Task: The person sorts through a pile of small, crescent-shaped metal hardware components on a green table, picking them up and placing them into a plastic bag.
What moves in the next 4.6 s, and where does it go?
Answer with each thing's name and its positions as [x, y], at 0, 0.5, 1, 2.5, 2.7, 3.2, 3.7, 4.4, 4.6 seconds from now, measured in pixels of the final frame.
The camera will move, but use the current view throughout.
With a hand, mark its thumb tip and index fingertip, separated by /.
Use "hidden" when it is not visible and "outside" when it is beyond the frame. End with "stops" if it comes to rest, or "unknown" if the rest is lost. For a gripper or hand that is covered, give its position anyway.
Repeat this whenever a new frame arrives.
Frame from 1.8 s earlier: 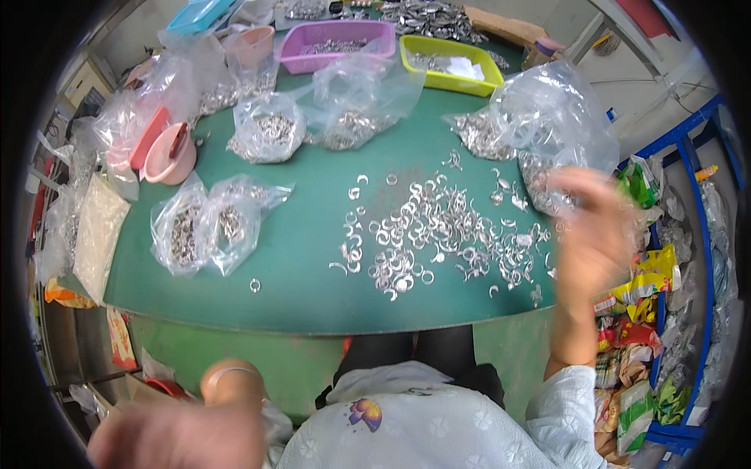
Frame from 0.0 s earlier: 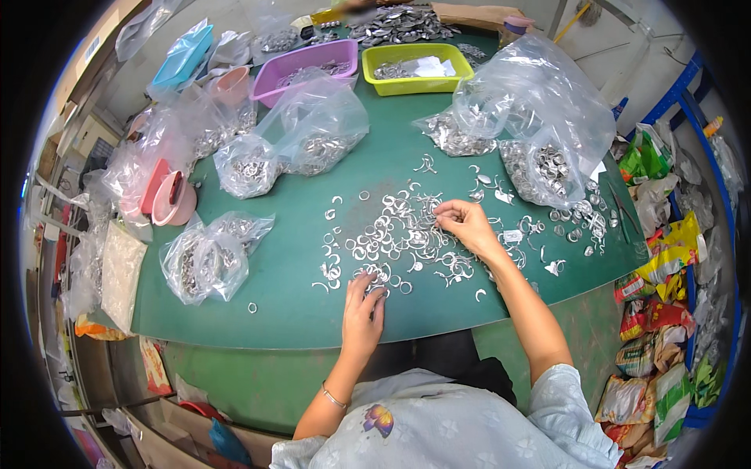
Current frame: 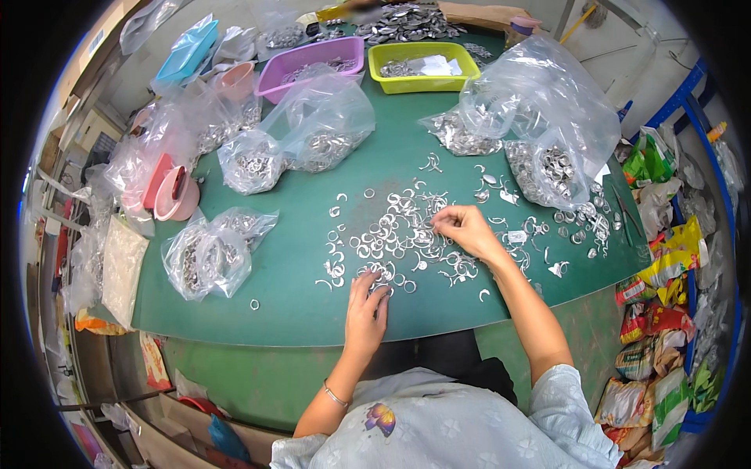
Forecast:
pile of crescent-shaped metal pieces: [401, 234] [401, 234] [406, 238] [396, 246] [403, 241] [410, 237] [390, 242] [396, 253] [403, 252]
left hand: [383, 299]/[385, 288] [383, 293]/[398, 280] [380, 299]/[383, 274] [392, 317]/[407, 314] [398, 325]/[413, 319] [403, 336]/[411, 314] [385, 326]/[395, 310] [393, 339]/[399, 316] [398, 344]/[404, 318]
right hand: [437, 228]/[435, 226] [408, 242]/[408, 237] [410, 225]/[412, 218] [391, 274]/[378, 252] [399, 285]/[389, 269] [437, 257]/[443, 226] [382, 297]/[369, 278] [501, 276]/[514, 257] [472, 286]/[490, 261]

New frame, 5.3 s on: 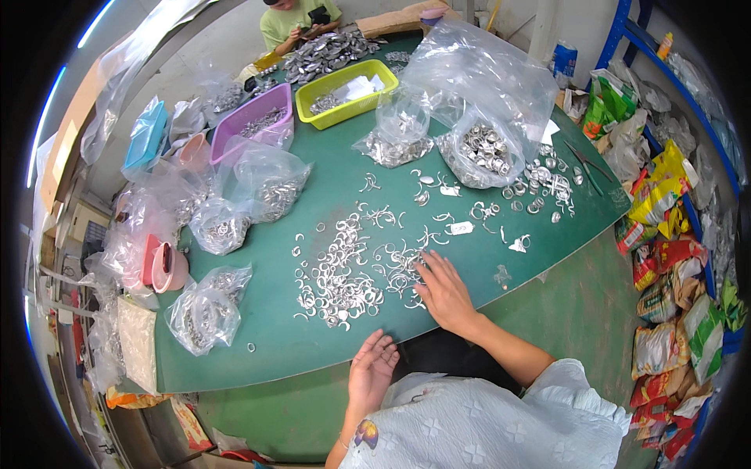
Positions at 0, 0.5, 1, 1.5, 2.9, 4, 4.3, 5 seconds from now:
right hand: [416, 289]/[420, 265] [403, 244]/[416, 214] [431, 209]/[428, 197] [419, 232]/[413, 220] [432, 203]/[431, 198] [386, 281]/[370, 254] [351, 259]/[342, 234] [329, 290]/[320, 274]

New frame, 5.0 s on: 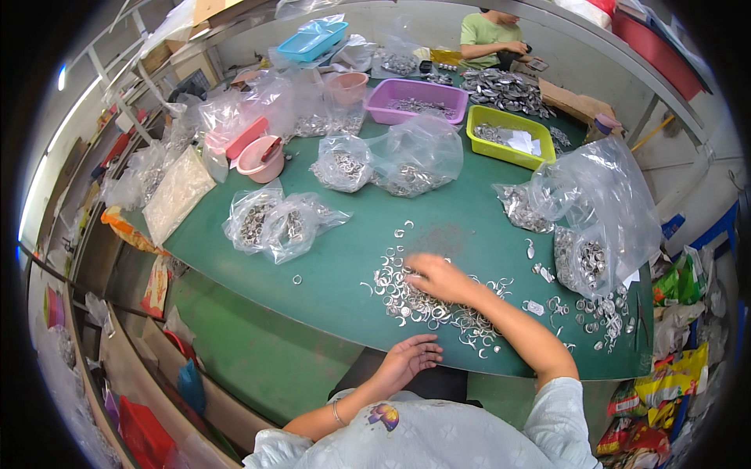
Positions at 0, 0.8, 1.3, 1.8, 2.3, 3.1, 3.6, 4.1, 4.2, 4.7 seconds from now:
small clear plastic bag of metal parts: [298, 225] [298, 225] [298, 225] [298, 225] [298, 225] [298, 225] [298, 225] [307, 218] [308, 216] [310, 204]
left hand: [425, 347]/[436, 338] [428, 343]/[439, 336] [427, 345]/[441, 339] [389, 314]/[431, 316] [403, 329]/[435, 327] [422, 337]/[433, 334] [338, 297]/[346, 288] [295, 229]/[291, 217] [296, 229]/[289, 218] [271, 187]/[271, 187]
right hand: [408, 282]/[405, 264] [380, 309]/[370, 289] [491, 325]/[501, 296] [470, 316]/[477, 298] [429, 353]/[429, 349] [447, 348]/[447, 341] [434, 352]/[430, 349] [428, 353]/[424, 350] [432, 353]/[428, 351] [387, 310]/[395, 290]

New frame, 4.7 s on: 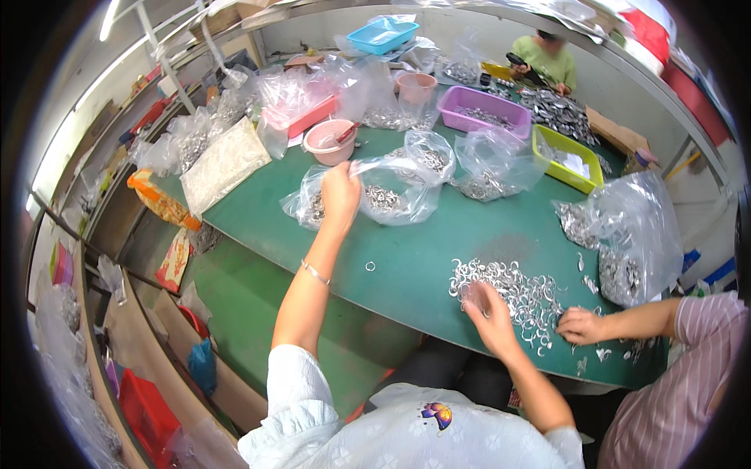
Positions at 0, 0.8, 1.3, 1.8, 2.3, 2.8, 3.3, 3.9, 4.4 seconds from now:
small clear plastic bag of metal parts: [393, 191] [594, 294] [640, 313] [626, 265] [607, 229] [635, 447] stops
handful of curved metal pieces: hidden hidden hidden hidden hidden hidden [567, 341] [532, 388] [532, 387]
left hand: [354, 168]/[352, 168] [570, 167]/[568, 162] [637, 202]/[634, 198] [597, 143]/[603, 143] [535, 144]/[531, 132] [516, 322]/[526, 310] [531, 377]/[538, 385] [543, 377]/[551, 381] [537, 375]/[548, 378]
right hand: [465, 303]/[472, 285] [599, 280]/[586, 276] [648, 321]/[644, 300] [637, 252]/[634, 234] [595, 245]/[594, 227] [563, 356]/[582, 333] [573, 343]/[574, 339] [573, 349]/[580, 337] [555, 368]/[562, 360]

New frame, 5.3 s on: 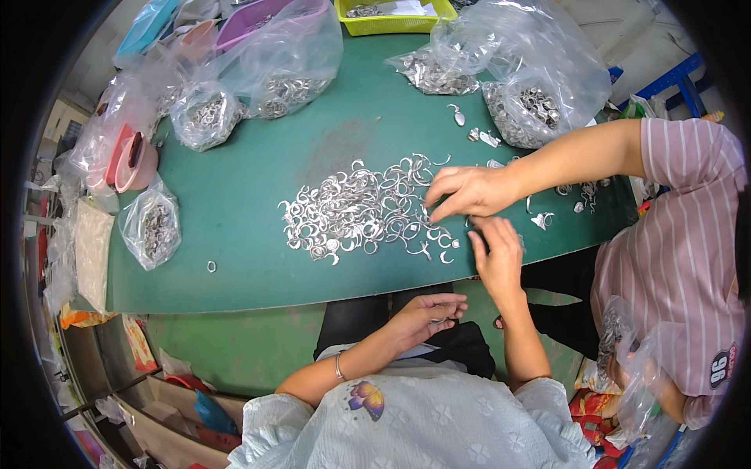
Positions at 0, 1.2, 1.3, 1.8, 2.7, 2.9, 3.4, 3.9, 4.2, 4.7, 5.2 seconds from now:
handful of curved metal pieces: [441, 318] [437, 276] [456, 305] [463, 294] [464, 308] [464, 308] [464, 308] [458, 307] [461, 307] [458, 302] [463, 294]
left hand: [455, 301]/[466, 300] [451, 257]/[464, 257] [464, 283]/[478, 289] [455, 271]/[480, 271] [475, 288]/[488, 296] [473, 288]/[488, 296] [473, 293]/[489, 295] [468, 292]/[481, 293] [470, 292]/[484, 293] [465, 283]/[482, 287] [463, 269]/[491, 275]
right hand: [475, 233]/[476, 220] [488, 226]/[490, 206] [486, 231]/[490, 209] [475, 277]/[475, 260] [484, 187]/[486, 176] [477, 187]/[480, 178] [496, 206]/[497, 202] [551, 224]/[551, 225] [565, 210]/[567, 214] [465, 219]/[474, 194] [455, 226]/[451, 203]

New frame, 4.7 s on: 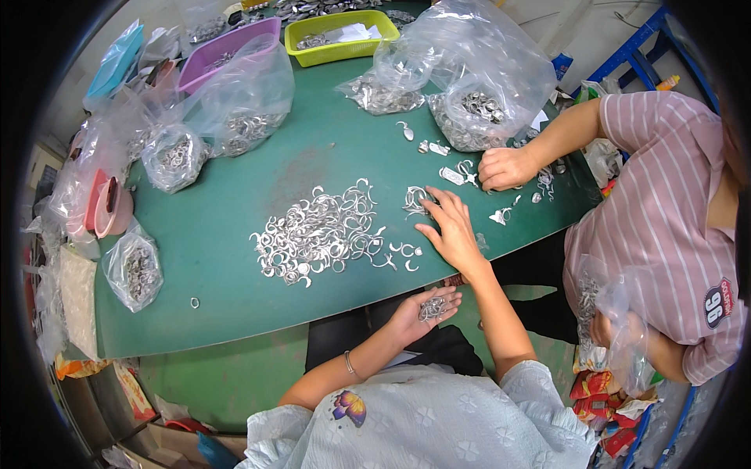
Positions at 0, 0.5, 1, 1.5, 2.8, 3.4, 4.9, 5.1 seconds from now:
handful of curved metal pieces: [432, 307] [435, 298] [436, 294] [447, 299] [350, 268] [351, 262] [357, 270] [364, 289]
left hand: [435, 288]/[453, 289] [430, 275]/[459, 276] [430, 271]/[455, 267] [445, 276]/[463, 278] [319, 252]/[346, 218] [326, 244]/[356, 223] [338, 251]/[353, 241] [347, 263]/[369, 257]
right hand: [423, 227]/[427, 203] [415, 236]/[408, 214] [443, 294]/[439, 287] [451, 301]/[460, 286] [370, 268]/[371, 226] [349, 272]/[346, 260] [400, 201]/[398, 203] [423, 184]/[428, 181]

